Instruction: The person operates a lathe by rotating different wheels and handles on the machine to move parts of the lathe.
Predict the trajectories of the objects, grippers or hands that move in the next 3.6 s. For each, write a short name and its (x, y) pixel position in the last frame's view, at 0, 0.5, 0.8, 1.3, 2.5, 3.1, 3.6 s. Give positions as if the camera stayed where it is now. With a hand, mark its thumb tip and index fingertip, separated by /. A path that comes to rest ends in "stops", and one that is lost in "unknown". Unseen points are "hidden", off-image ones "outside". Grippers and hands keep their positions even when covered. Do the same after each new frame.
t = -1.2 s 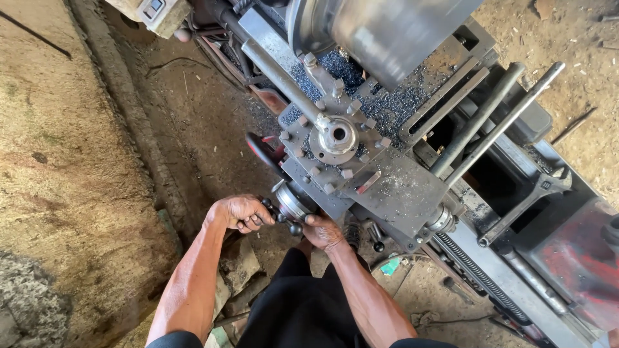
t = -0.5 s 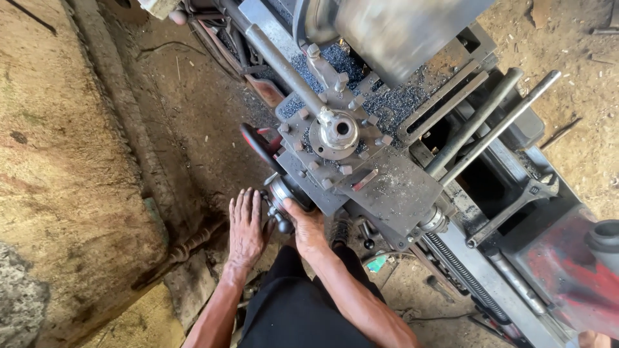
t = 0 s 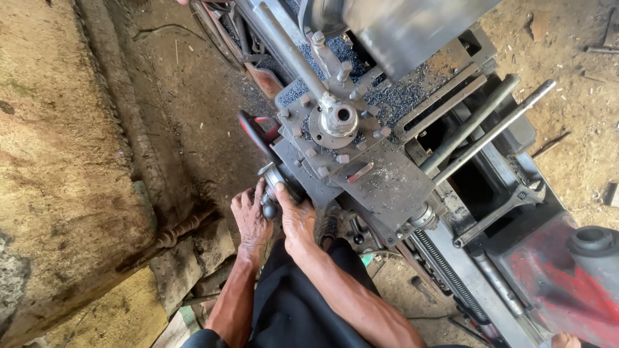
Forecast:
left hand: (267, 204)/(263, 180) (270, 208)/(271, 205) (273, 216)/(271, 208) (282, 230)/(263, 205) (246, 204)/(254, 207) (255, 206)/(249, 201) (252, 197)/(244, 199)
right hand: (275, 189)/(292, 202) (301, 244)/(311, 225) (340, 278)/(339, 249) (256, 304)/(244, 266) (423, 239)/(447, 211) (405, 226)/(434, 199) (414, 225)/(427, 206)

